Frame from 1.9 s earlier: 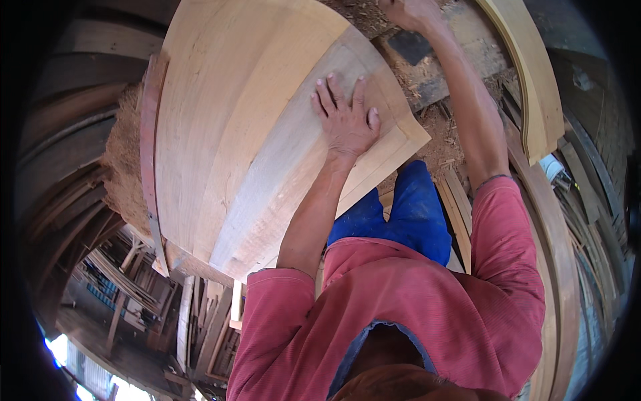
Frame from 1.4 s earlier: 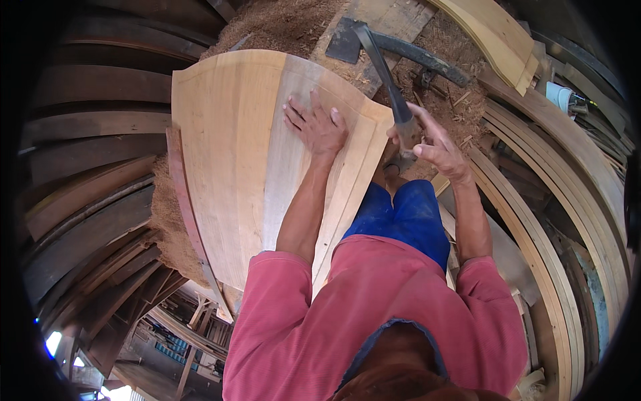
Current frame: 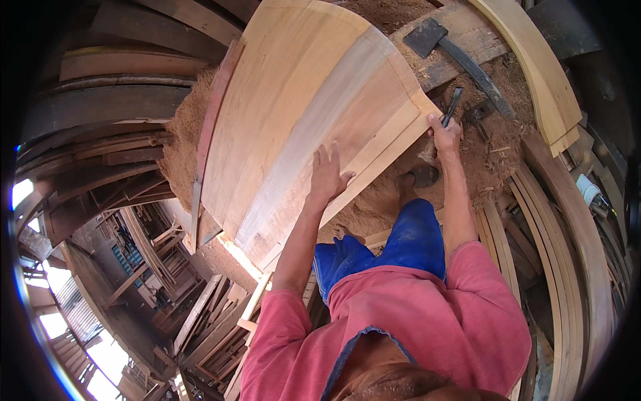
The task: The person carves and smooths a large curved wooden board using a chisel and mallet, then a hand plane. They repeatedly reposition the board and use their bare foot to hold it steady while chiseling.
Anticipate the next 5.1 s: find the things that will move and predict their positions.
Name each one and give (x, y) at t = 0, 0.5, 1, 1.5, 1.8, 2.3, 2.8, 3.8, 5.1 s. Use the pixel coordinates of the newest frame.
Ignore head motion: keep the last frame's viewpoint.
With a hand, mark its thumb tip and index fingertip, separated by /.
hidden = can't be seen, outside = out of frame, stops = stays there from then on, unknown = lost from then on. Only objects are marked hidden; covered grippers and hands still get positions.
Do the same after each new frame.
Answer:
wooden-handled chisel: (444, 122) (444, 124) (436, 112) (425, 133) (419, 47) (468, 33) (490, 129) (485, 143) (478, 146)
dark square-headed mallet: (451, 52) (451, 52) (451, 52) (451, 52) (450, 57) (445, 79) (479, 224) (485, 237) (477, 210)
left hand: (351, 176)/(333, 146) (369, 159)/(357, 127) (407, 64)/(419, 37) (413, 132)/(467, 126) (407, 57)/(425, 43) (487, 44)/(482, 46) (497, 154)/(501, 144) (478, 163)/(488, 157) (466, 166)/(482, 158)
right hand: (431, 115)/(437, 123) (432, 114)/(436, 122) (424, 106)/(428, 114) (428, 115)/(428, 106) (471, 66)/(479, 57) (452, 102)/(459, 100) (483, 213)/(488, 207) (497, 226)/(499, 222) (483, 190)/(488, 189)

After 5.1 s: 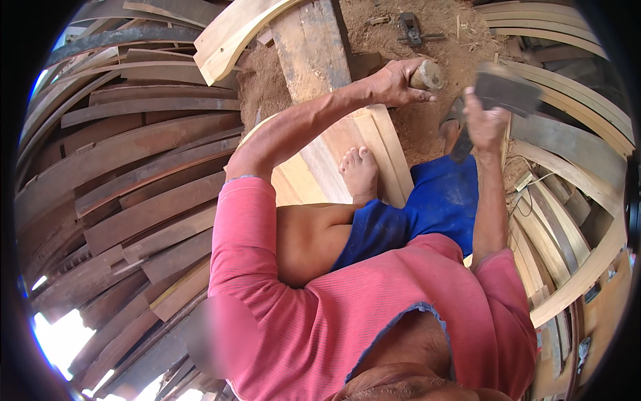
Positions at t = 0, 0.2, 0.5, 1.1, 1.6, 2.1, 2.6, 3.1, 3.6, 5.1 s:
wooden-handled chisel: (419, 77) (418, 77) (420, 77) (404, 91) (410, 71) (412, 82) (415, 83) (401, 68) (404, 82) (411, 98)
dark square-headed mallet: (496, 100) (490, 95) (477, 94) (461, 103) (517, 110) (475, 94) (486, 105) (490, 108) (455, 93) (462, 108)
left hand: (434, 103)/(435, 77) (436, 102)/(434, 76) (437, 101)/(437, 78) (415, 109)/(417, 90) (423, 89)/(425, 70) (425, 103)/(428, 81) (422, 105)/(425, 86) (417, 85)/(416, 67) (418, 103)/(421, 82) (421, 116)/(427, 97)
right hand: (468, 93)/(471, 84) (461, 99)/(464, 86) (459, 96)/(462, 96) (450, 109)/(457, 119) (490, 99)/(491, 101) (459, 96)/(460, 95) (452, 106)/(454, 106) (464, 104)/(464, 106) (446, 105)/(450, 110) (447, 112)/(451, 109)

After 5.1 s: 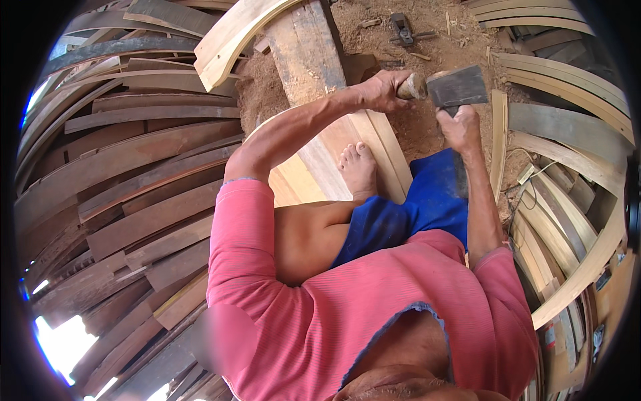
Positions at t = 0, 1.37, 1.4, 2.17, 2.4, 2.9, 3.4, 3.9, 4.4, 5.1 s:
wooden-handled chisel: (406, 88) (393, 64) (392, 63) (405, 74) (384, 71) (395, 66) (402, 74) (386, 40) (414, 45) (422, 64)
dark square-headed mallet: (457, 94) (504, 99) (506, 99) (446, 81) (470, 94) (511, 93) (473, 88) (494, 93) (527, 99) (482, 76)
left hand: (417, 106)/(422, 87) (407, 79)/(409, 62) (407, 79)/(409, 62) (411, 91)/(417, 75) (398, 89)/(402, 72) (409, 84)/(412, 65) (409, 93)/(413, 75) (410, 56)/(406, 39) (432, 60)/(432, 46) (433, 81)/(435, 62)
right hand: (442, 100)/(446, 97) (477, 96)/(478, 99) (479, 95)/(479, 97) (438, 92)/(440, 83) (441, 97)/(441, 102) (477, 82)/(476, 89) (440, 93)/(443, 90) (468, 94)/(470, 94) (500, 89)/(504, 89) (463, 82)/(468, 81)

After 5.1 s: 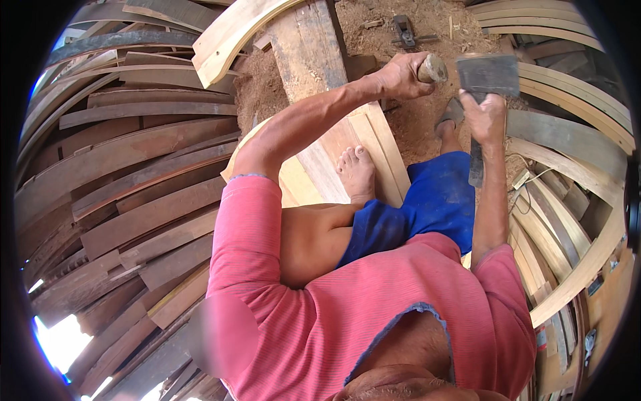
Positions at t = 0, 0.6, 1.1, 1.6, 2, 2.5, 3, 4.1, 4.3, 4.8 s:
wooden-handled chisel: (425, 71) (413, 68) (420, 82) (406, 83) (412, 65) (416, 82) (360, 60) (294, 74) (296, 71) (358, 46)
dark square-headed mallet: (485, 85) (493, 96) (470, 92) (474, 98) (508, 107) (478, 87) (475, 108) (456, 145) (454, 141) (467, 91)
left hand: (435, 89)/(439, 70) (425, 88)/(427, 70) (430, 102)/(434, 81) (414, 98)/(419, 83) (428, 81)/(428, 65) (428, 101)/(430, 80) (373, 79)/(370, 63) (304, 81)/(290, 53) (309, 80)/(292, 52) (379, 60)/(372, 48)
right hand: (465, 91)/(470, 90) (465, 97)/(466, 100) (461, 97)/(465, 100) (454, 104)/(458, 105) (483, 104)/(485, 105) (461, 93)/(463, 96) (456, 118)/(460, 125) (447, 154)/(452, 157) (446, 151)/(451, 153) (449, 102)/(452, 106)

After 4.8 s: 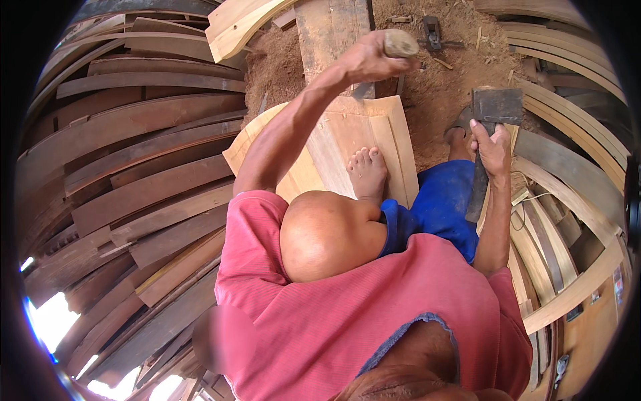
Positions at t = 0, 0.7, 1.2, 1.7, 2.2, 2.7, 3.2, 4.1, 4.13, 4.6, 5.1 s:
wooden-handled chisel: (393, 48) (419, 81) (432, 88) (426, 73) (431, 96) (433, 99) (430, 78) (429, 84) stops
dark square-headed mallet: (493, 115) (528, 141) (486, 119) (488, 130) (509, 138) (476, 124) (520, 139) (527, 133) (527, 133) (519, 130) (527, 130)
left hand: (413, 67)/(407, 52) (427, 103)/(431, 93) (433, 110)/(439, 102) (435, 94)/(441, 82) (435, 115)/(440, 100) (431, 119)/(437, 104) (438, 98)/(443, 84) (435, 102)/(439, 89) stops
right hand: (473, 122)/(474, 125) (498, 131)/(497, 133) (466, 122)/(465, 124) (464, 127)/(465, 128) (482, 129)/(481, 130) (460, 132)/(462, 129) (494, 129)/(495, 129) (501, 119)/(499, 121) (498, 120)/(496, 123) (482, 114)/(479, 122) (502, 120)/(498, 122)

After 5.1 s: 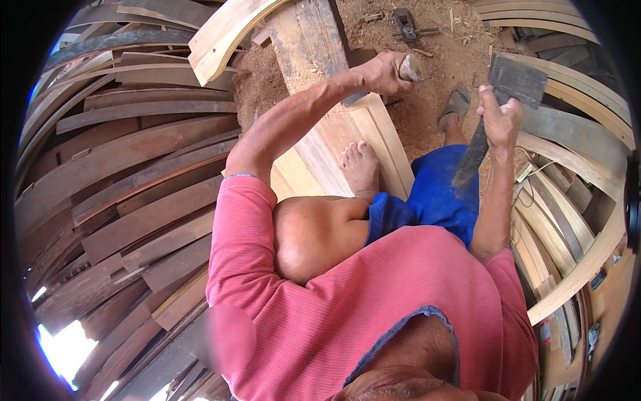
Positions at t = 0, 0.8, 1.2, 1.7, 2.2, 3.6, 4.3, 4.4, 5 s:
wooden-handled chisel: (404, 70) (398, 59) (396, 69) (393, 84) (389, 63) (287, 96) (289, 73) stops
dark square-headed mallet: (510, 91) (505, 94) (479, 88) (439, 92) (513, 93) (471, 118) (449, 127) (450, 124) (436, 110)
left hand: (412, 86)/(415, 73) (409, 76)/(411, 62) (403, 85)/(408, 72) (399, 96)/(405, 83) (403, 78)/(404, 67) (317, 95)/(299, 76) (305, 81)/(285, 45) (305, 81)/(285, 44) (308, 74)/(292, 40)
right hand: (482, 87)/(479, 91) (478, 91)/(480, 92) (452, 90)/(456, 100) (429, 100)/(438, 108) (485, 85)/(489, 84) (459, 133)/(464, 133) (446, 139)/(453, 138) (445, 136)/(453, 135) (430, 125)/(437, 125)

